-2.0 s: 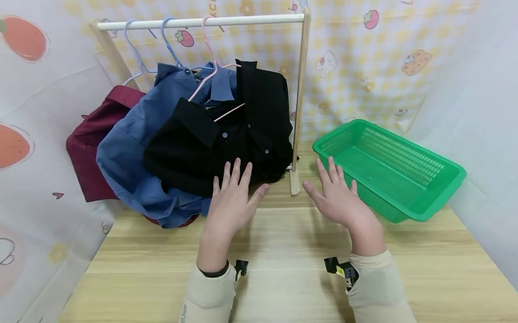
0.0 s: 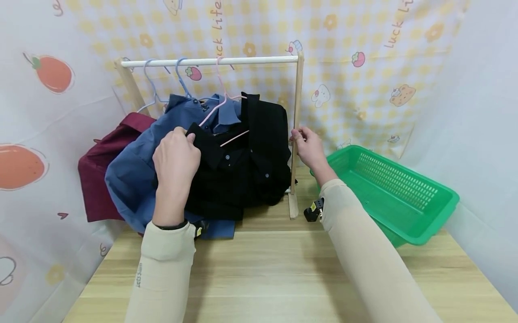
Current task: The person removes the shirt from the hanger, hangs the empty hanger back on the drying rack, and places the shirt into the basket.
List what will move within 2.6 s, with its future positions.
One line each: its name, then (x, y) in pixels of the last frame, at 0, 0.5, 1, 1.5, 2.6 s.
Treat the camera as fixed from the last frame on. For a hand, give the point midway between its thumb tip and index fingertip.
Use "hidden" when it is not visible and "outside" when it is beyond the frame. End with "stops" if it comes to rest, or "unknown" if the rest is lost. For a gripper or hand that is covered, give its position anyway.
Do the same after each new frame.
black button-up shirt: (231, 162) (227, 157) (226, 154) (220, 162) (211, 188)
pink clothes hanger: (228, 118) (225, 113) (224, 107) (216, 118) (195, 129)
left hand: (184, 136) (178, 126) (172, 124) (155, 139) (107, 149)
right hand: (289, 131) (289, 131) (289, 131) (290, 132) (298, 116)

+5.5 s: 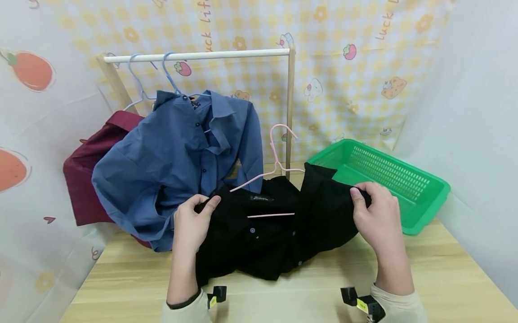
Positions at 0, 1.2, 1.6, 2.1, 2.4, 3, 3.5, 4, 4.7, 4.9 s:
pink clothes hanger: (277, 188) (283, 189) (284, 191) (289, 194) (290, 197) (299, 192) (312, 183) (293, 195) stops
left hand: (212, 202) (212, 201) (212, 202) (217, 204) (219, 205) (193, 194) (201, 197) (216, 193) (215, 210) (213, 209)
right hand: (352, 191) (333, 182) (328, 165) (305, 176) (299, 184) (312, 180) (320, 173) (298, 187) stops

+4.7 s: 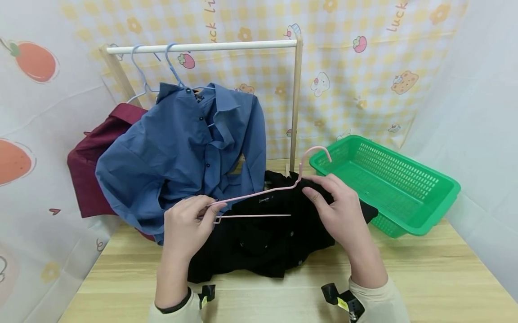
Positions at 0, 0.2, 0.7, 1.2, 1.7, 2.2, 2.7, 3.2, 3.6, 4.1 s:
pink clothes hanger: (296, 196) (295, 196) (292, 192) (283, 189) (270, 187) (260, 185) (248, 182) (240, 180) (230, 177) (224, 175)
left hand: (218, 207) (216, 206) (210, 205) (200, 203) (190, 203) (181, 205) (171, 205) (162, 203) (155, 204) (148, 203)
right hand: (302, 185) (302, 186) (304, 183) (309, 181) (313, 181) (316, 182) (323, 180) (333, 178) (341, 174) (345, 173)

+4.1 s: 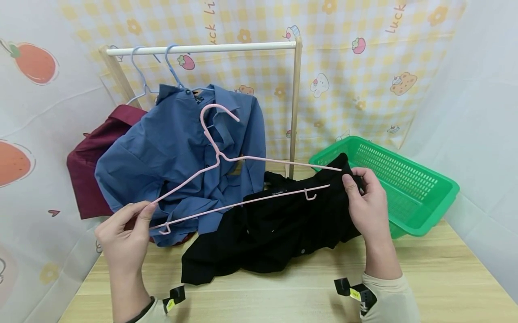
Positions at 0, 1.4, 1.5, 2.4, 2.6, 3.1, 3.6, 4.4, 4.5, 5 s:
black button-up shirt: (278, 223) (273, 236) stops
pink clothes hanger: (223, 176) (205, 150) (205, 150) (209, 148) (217, 144) (224, 134) (225, 113) (233, 92) (235, 92) (241, 103)
left hand: (148, 204) (133, 197) (133, 197) (139, 194) (145, 190) (154, 176) (161, 151) (174, 118) (175, 118) (186, 125)
right hand: (345, 174) (301, 204) (302, 202) (303, 185) (301, 175) (297, 146) (293, 120) stops

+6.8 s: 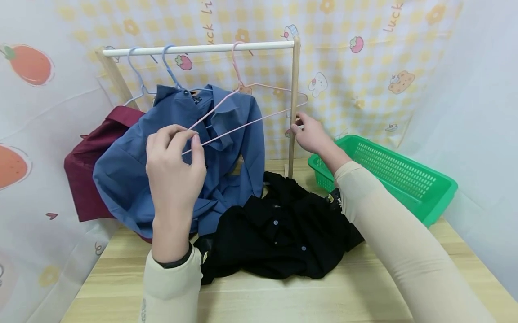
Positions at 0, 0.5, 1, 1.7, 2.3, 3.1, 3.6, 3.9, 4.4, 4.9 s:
black button-up shirt: (274, 236) (274, 236) (274, 236) (274, 236) (275, 236) (276, 231) (282, 226) (282, 231) (287, 242) (287, 246)
left hand: (192, 135) (217, 160) (237, 215) (237, 244) (238, 255) (233, 248) (241, 225) (265, 212) (281, 263) (283, 253)
right hand: (288, 121) (285, 140) (305, 203) (303, 237) (296, 244) (305, 236) (305, 226) (285, 247) (280, 278) (286, 247)

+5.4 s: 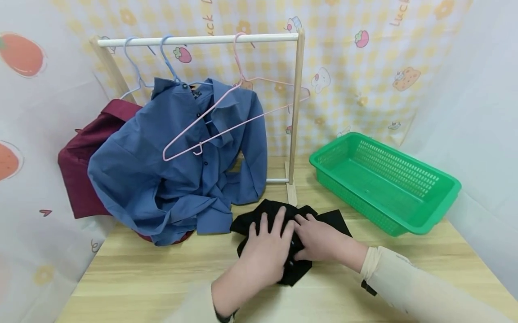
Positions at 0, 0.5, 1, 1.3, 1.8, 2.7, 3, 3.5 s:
black button-up shirt: (285, 240) (282, 245) (282, 251) (284, 254) stops
left hand: (286, 244) (275, 248) (268, 240) (268, 245) (267, 246) (269, 256) stops
right hand: (289, 242) (290, 255) (277, 246) (276, 254) (278, 259) (280, 256) stops

